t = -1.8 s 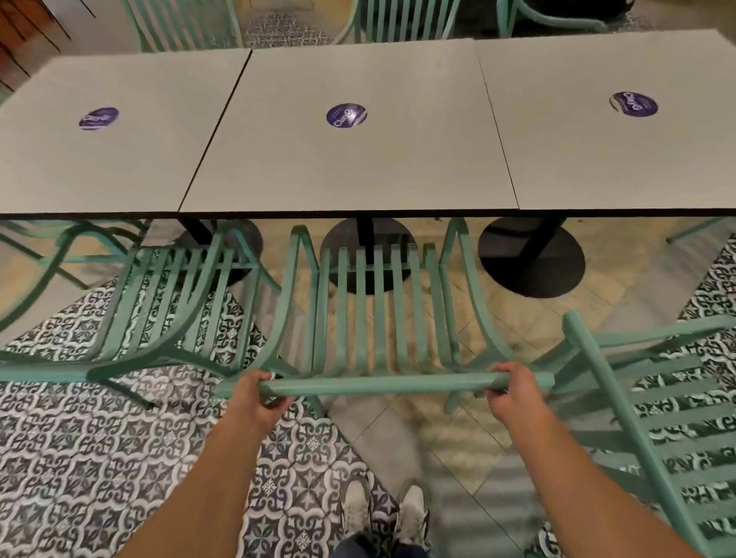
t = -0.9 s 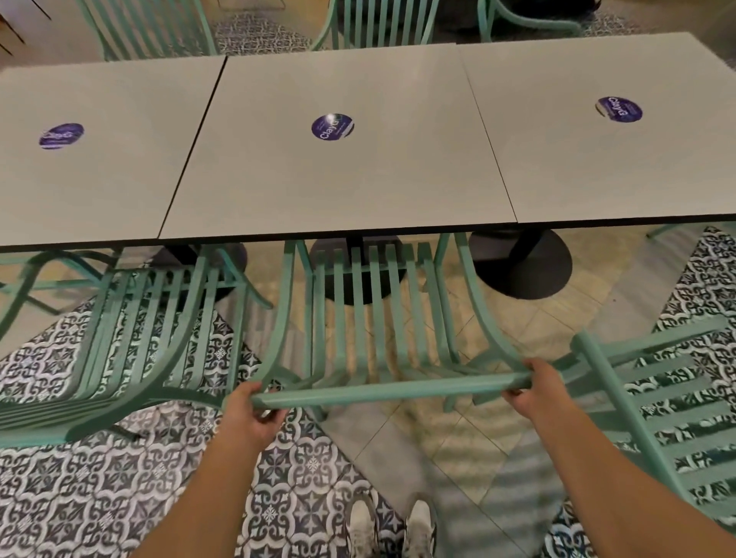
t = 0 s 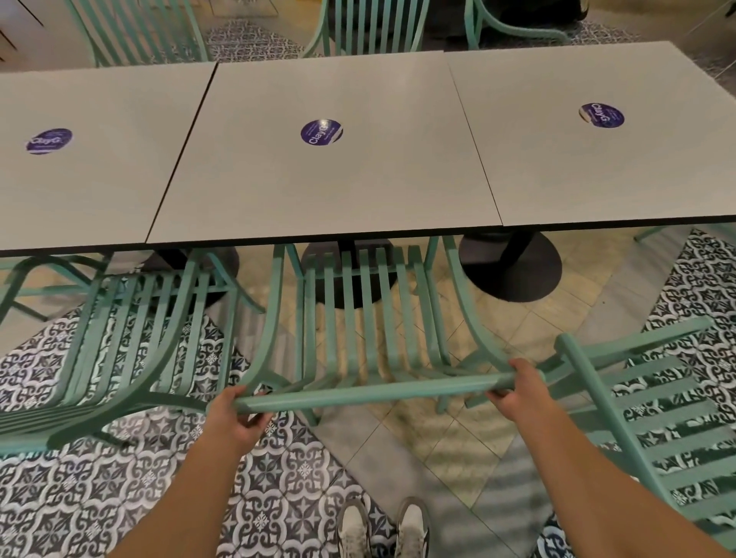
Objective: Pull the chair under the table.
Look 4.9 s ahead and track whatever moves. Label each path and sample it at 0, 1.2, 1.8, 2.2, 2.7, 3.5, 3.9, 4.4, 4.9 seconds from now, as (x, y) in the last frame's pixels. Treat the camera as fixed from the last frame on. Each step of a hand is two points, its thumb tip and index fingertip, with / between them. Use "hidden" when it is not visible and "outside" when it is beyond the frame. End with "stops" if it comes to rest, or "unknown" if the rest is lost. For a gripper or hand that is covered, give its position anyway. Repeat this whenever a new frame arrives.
green slatted armchair: (367, 339) (365, 337) (430, 331) stops
green slatted armchair: (658, 420) (658, 420) (658, 420) (658, 420) (658, 420) (732, 510) outside outside outside
left hand: (253, 386)/(259, 387) (251, 385)/(259, 388) (294, 381)/(307, 398) (455, 419)/(452, 435) (629, 403)/(593, 401) (603, 389)/(609, 399) (633, 449)/(634, 458) (673, 501)/(670, 507) outside/(721, 534)
right hand: (502, 358)/(505, 369) (500, 358)/(504, 368) (526, 369)/(514, 378) outside outside outside outside outside outside

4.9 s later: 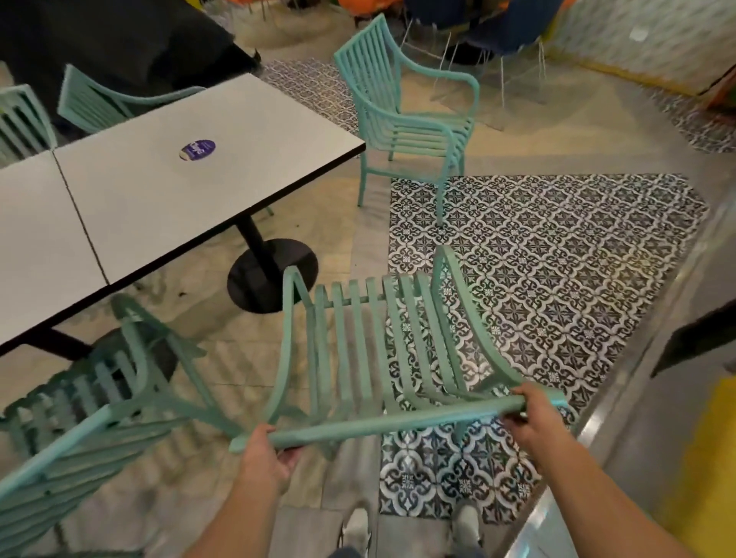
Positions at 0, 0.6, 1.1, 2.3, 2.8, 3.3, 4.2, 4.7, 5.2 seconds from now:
green slatted armchair: (374, 362) (421, 333) (433, 307) (435, 286) (416, 275) (359, 263) (322, 224) (313, 214) (310, 210)
left hand: (279, 424)/(280, 430) (329, 429)/(338, 429) (360, 409)/(359, 415) (435, 378)/(411, 380) (403, 371)/(384, 380) (356, 342)/(331, 353) (314, 293)/(295, 309) (306, 281)/(289, 296) (298, 283)/(283, 297)
right hand: (505, 389)/(505, 390) (530, 341)/(526, 341) (530, 304)/(526, 305) (518, 289)/(508, 287) (488, 277)/(488, 282) (445, 258)/(444, 263) (396, 228)/(400, 231) (387, 220)/(392, 222) (382, 215)/(386, 221)

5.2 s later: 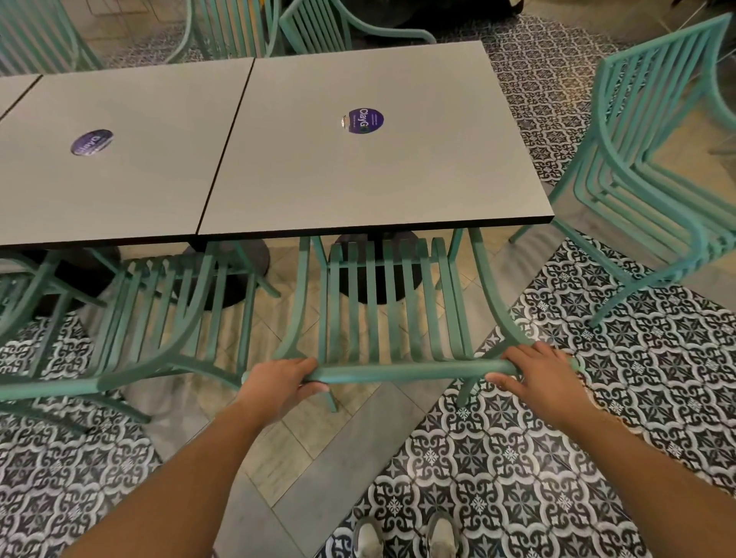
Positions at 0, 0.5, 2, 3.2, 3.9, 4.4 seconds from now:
green slatted armchair: (391, 319) (387, 314) (381, 303) (379, 300) (367, 288) (367, 288)
left hand: (328, 382)/(310, 375) (314, 373)/(300, 367) (303, 345)/(287, 343) (304, 345)/(292, 341) (592, 335)/(583, 320) outside
right hand: (488, 373)/(495, 364) (472, 363)/(484, 359) (452, 334)/(465, 331) (453, 334)/(469, 331) (666, 396)/(684, 374) outside

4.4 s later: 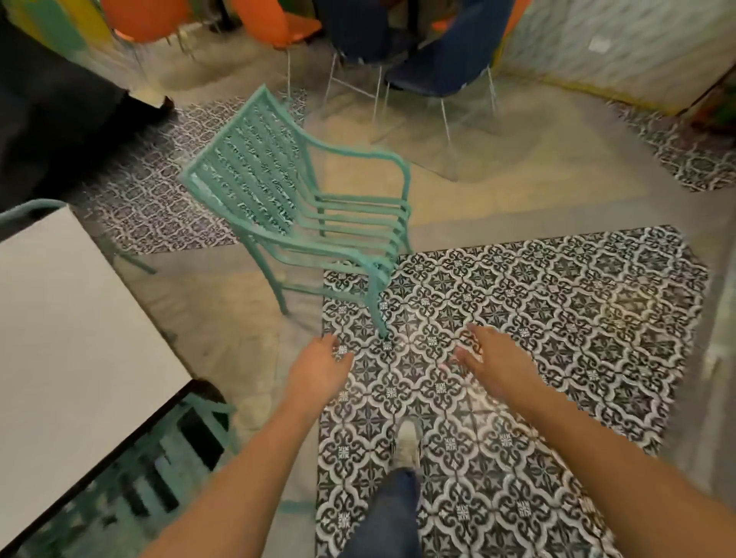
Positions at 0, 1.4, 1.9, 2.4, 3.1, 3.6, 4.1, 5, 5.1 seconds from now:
green slatted armchair: (316, 219) (316, 219) (316, 219) (316, 219) (316, 219) (307, 216) (305, 202) (296, 182) (295, 181)
left hand: (350, 349)/(337, 342) (361, 77)/(353, 85) (317, 51)/(310, 62) (252, 71)/(244, 83) (204, 96)/(209, 107) (225, 126)/(242, 133) (231, 124)/(245, 130) (233, 106)/(254, 116) (238, 107)/(255, 114)
right hand: (453, 348)/(468, 323) (410, 42)/(406, 46) (336, 26)/(328, 30) (252, 40)/(239, 48) (155, 78)/(142, 87) (183, 118)/(188, 129) (206, 142)/(223, 155) (207, 127)/(217, 154) (211, 129)/(214, 151)

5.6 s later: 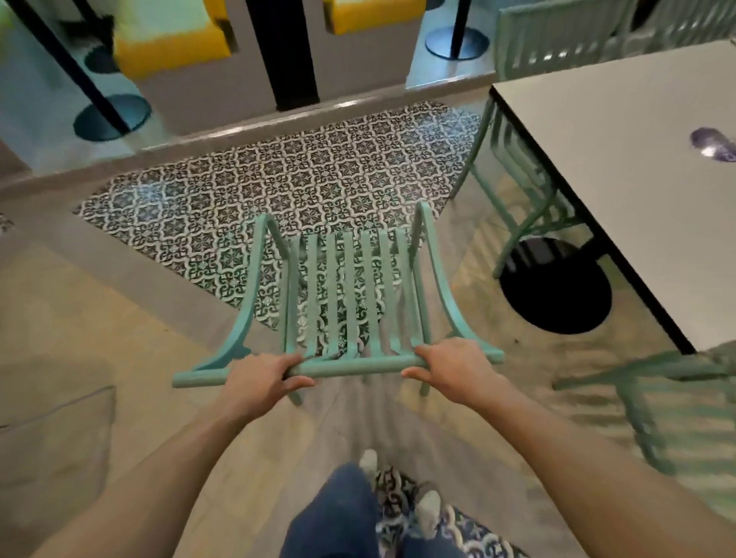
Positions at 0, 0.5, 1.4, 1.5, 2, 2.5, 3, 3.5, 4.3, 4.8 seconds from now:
green slatted armchair: (347, 311) (326, 309) (292, 295) (293, 292) (302, 282) (301, 266) (304, 262) (355, 256) (428, 238) (452, 234)
left hand: (316, 376)/(302, 366) (264, 364)/(271, 349) (193, 301)/(235, 298) (205, 297)/(232, 291) (224, 263)/(233, 260) (257, 184)/(262, 177) (239, 197)/(245, 204) (287, 184)/(289, 191) (360, 169)/(359, 176) (383, 163)/(384, 174)
right hand: (402, 369)/(425, 358) (345, 383)/(381, 378) (229, 365)/(278, 386) (231, 355)/(270, 380) (235, 325)/(251, 352) (280, 394)/(287, 442) (292, 391)/(299, 399) (350, 373)/(354, 384) (448, 356)/(445, 366) (480, 344)/(472, 359)

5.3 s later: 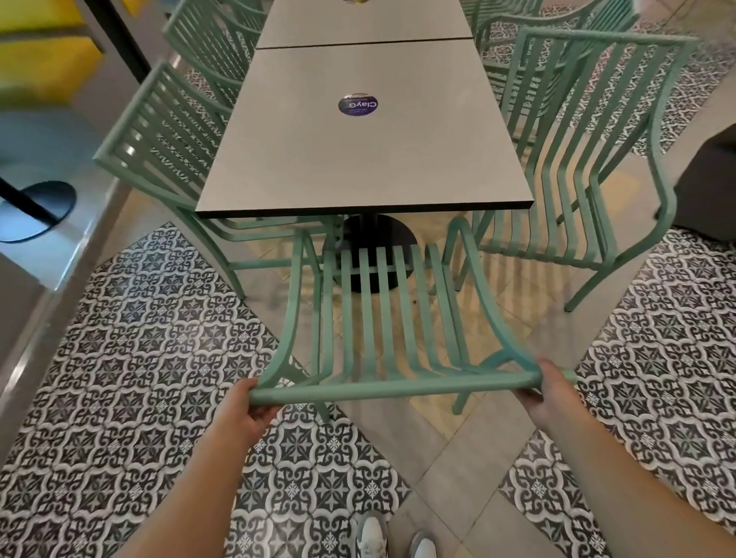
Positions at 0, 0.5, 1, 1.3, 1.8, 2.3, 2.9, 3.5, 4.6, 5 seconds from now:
left hand: (263, 380)/(272, 384) (262, 378)/(270, 384) (260, 378)/(268, 386) (260, 378)/(269, 384) (260, 379)/(269, 383) (256, 380)/(263, 383) (248, 379)/(256, 382) (242, 378)/(251, 382) (305, 349)/(286, 339) (540, 324)/(529, 304)
right hand: (531, 353)/(529, 363) (528, 357)/(527, 367) (530, 354)/(528, 366) (531, 353)/(528, 367) (532, 352)/(529, 365) (526, 359)/(522, 370) (516, 357)/(514, 368) (516, 360)/(514, 371) (550, 362)/(560, 368) (682, 354)/(689, 333)

